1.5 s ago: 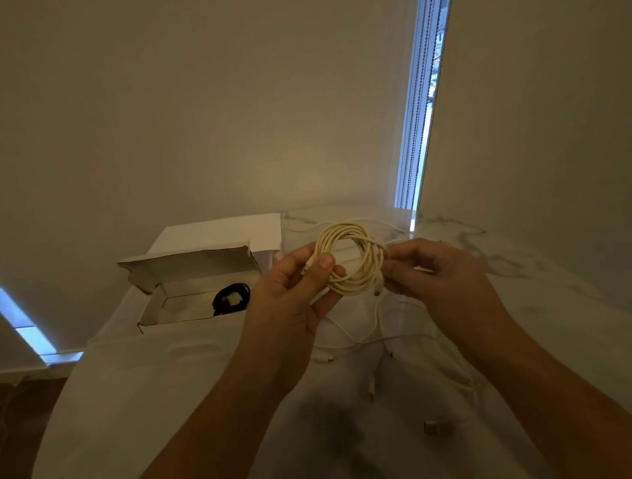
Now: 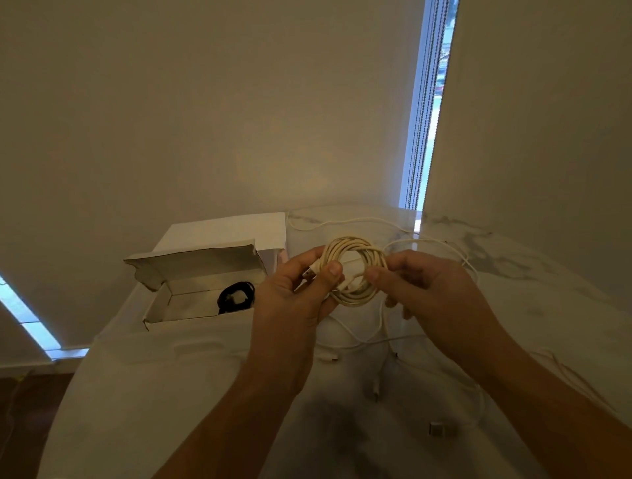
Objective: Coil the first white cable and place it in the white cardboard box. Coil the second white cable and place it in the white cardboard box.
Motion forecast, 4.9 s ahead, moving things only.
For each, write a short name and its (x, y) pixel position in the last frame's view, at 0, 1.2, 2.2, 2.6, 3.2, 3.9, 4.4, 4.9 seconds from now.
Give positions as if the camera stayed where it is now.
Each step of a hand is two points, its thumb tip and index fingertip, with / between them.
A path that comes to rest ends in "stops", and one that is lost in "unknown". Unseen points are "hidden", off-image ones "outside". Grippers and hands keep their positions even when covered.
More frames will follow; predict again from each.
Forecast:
long cream-white cable: (351, 270) (226, 279) (226, 292) (228, 294) stops
short white USB cable: (415, 337) hidden hidden hidden hidden hidden (369, 331) (393, 318)
left hand: (337, 267)/(335, 248) (212, 274)/(206, 278) (221, 299)/(208, 292) (216, 294)/(209, 299) (237, 275)/(238, 280) (313, 325)/(313, 325) (333, 264)/(339, 281) (369, 275)/(386, 295)
right hand: (372, 270)/(368, 276) (244, 266)/(258, 291) (249, 278)/(257, 273) (250, 280)/(258, 272) (271, 267)/(288, 285) (324, 346)/(326, 340) (342, 306)/(351, 307) (381, 277)/(383, 259)

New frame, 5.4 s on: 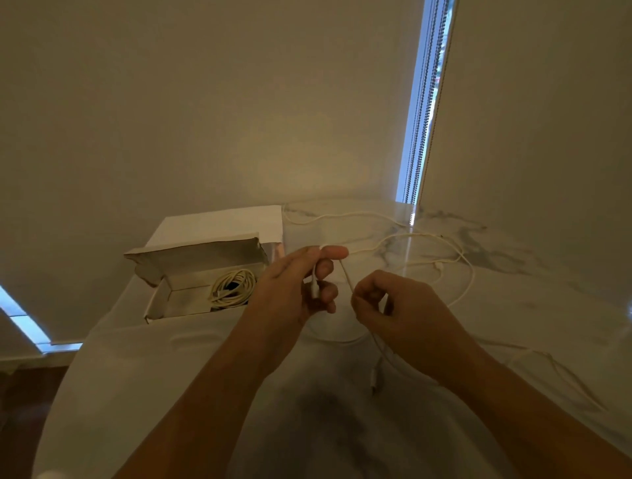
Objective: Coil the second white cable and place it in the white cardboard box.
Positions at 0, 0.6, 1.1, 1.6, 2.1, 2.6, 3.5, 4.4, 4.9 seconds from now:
short white USB cable: (371, 331) (335, 294) (346, 284) (389, 261) (362, 255) (309, 266) (362, 283) (336, 260) (362, 273)
left hand: (316, 249)/(347, 254) (289, 238)/(293, 216) (311, 252)/(322, 232) (356, 277)/(387, 279) (335, 256)/(367, 252) (296, 247)/(305, 229) (344, 280)/(376, 285) (318, 254)/(343, 254) (342, 266)/(365, 271)
right hand: (353, 301)/(355, 302) (342, 307)/(354, 320) (354, 290)/(351, 293) (413, 243)/(402, 248) (392, 260)/(377, 255) (332, 318)/(318, 291) (386, 264)/(384, 276) (391, 274)/(383, 272) (408, 250)/(398, 246)

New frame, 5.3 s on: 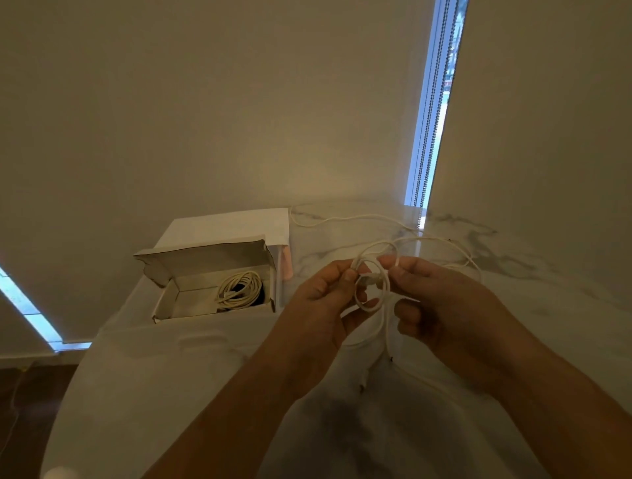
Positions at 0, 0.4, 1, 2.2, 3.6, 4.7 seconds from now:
short white USB cable: (371, 281) (377, 290) (365, 277) (346, 266) (359, 271) (355, 279)
left hand: (356, 274)/(382, 268) (362, 276)/(382, 274) (344, 268)/(360, 270) (320, 258)/(334, 255) (341, 268)/(359, 259) (331, 264)/(353, 257)
right hand: (391, 271)/(371, 267) (386, 251)/(369, 276) (372, 296)/(365, 271) (430, 265)/(421, 257) (369, 294)/(368, 298) (368, 298)/(369, 282)

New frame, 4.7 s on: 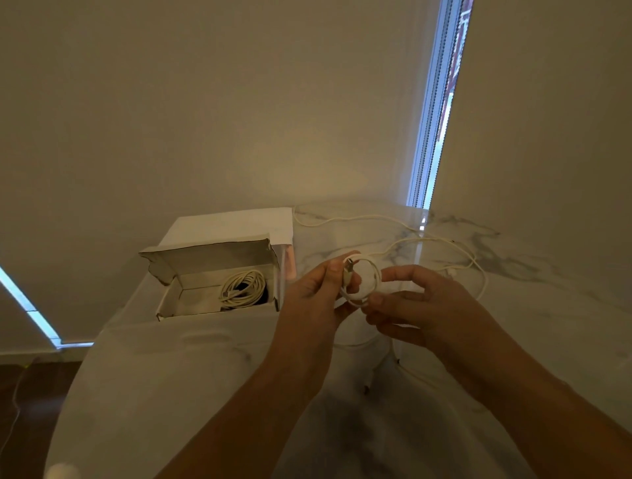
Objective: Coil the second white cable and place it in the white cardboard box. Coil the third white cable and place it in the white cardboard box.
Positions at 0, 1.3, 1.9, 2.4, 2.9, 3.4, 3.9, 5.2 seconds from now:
short white USB cable: (361, 278) (287, 273) (193, 280) (203, 284) (206, 285) (206, 291) (206, 297) (206, 297)
off-white USB cable: (415, 373) hidden hidden hidden hidden hidden hidden (413, 334)
left hand: (336, 263)/(358, 257) (273, 272)/(275, 273) (174, 279)/(175, 284) (162, 295)/(166, 291) (172, 285)/(176, 284) (234, 279)/(239, 268) (366, 325)/(371, 320) (363, 322)/(381, 329)
right hand: (373, 298)/(374, 282) (297, 278)/(296, 287) (195, 270)/(208, 283) (209, 289)/(216, 286) (205, 285)/(216, 288) (254, 264)/(260, 283) (381, 335)/(390, 339) (391, 313)/(379, 302)

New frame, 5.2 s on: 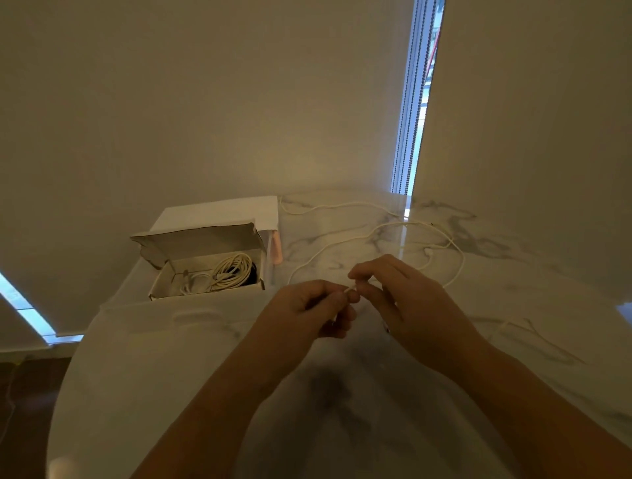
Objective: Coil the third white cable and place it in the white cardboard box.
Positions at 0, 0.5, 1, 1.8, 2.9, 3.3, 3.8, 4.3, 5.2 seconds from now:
off-white USB cable: (380, 301) (349, 276) (334, 284) (376, 258) (328, 272) (317, 276) (358, 272) (359, 278) (344, 248)
left hand: (338, 295)/(355, 301) (300, 246)/(323, 226) (305, 222)/(303, 201) (342, 267)/(376, 269) (308, 243)/(319, 227) (298, 239)/(307, 222) (343, 262)/(363, 273) (340, 271)/(365, 277) (318, 238)/(350, 232)
right hand: (364, 286)/(354, 278) (345, 290)/(340, 267) (340, 303)/(343, 300) (393, 250)/(389, 246) (339, 300)/(333, 289) (333, 312)/(337, 319) (363, 277)/(362, 284) (380, 258)/(378, 264) (371, 266)/(359, 238)

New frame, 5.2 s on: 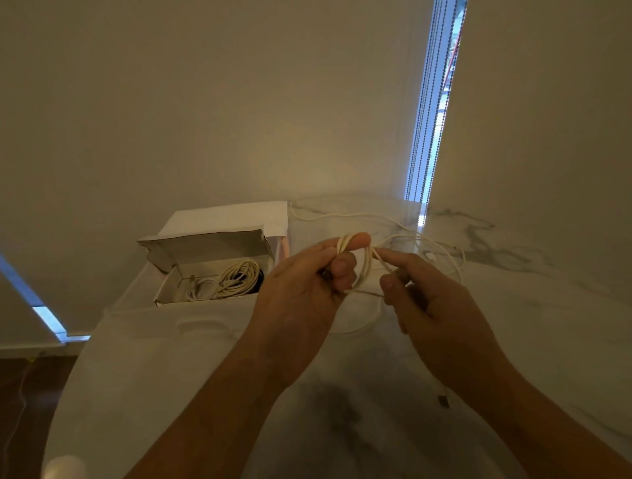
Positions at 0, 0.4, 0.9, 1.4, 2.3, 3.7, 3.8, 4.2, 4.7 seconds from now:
off-white USB cable: (357, 259) (327, 242) (316, 255) (368, 292) (374, 286) (333, 262) (350, 274) (378, 289) (365, 278)
left hand: (330, 247)/(364, 241) (308, 237)/(325, 220) (309, 241)/(323, 224) (356, 276)/(374, 300) (353, 261)/(386, 281) (329, 255)/(348, 268) (346, 269)/(362, 286) (361, 277)/(366, 314) (350, 257)/(383, 264)
right hand: (386, 279)/(374, 248) (366, 299)/(358, 256) (344, 333)/(347, 331) (379, 299)/(373, 296) (392, 276)/(382, 279) (353, 319)/(345, 327) (363, 308)/(354, 313) (398, 278)/(397, 277) (404, 274)/(390, 236)

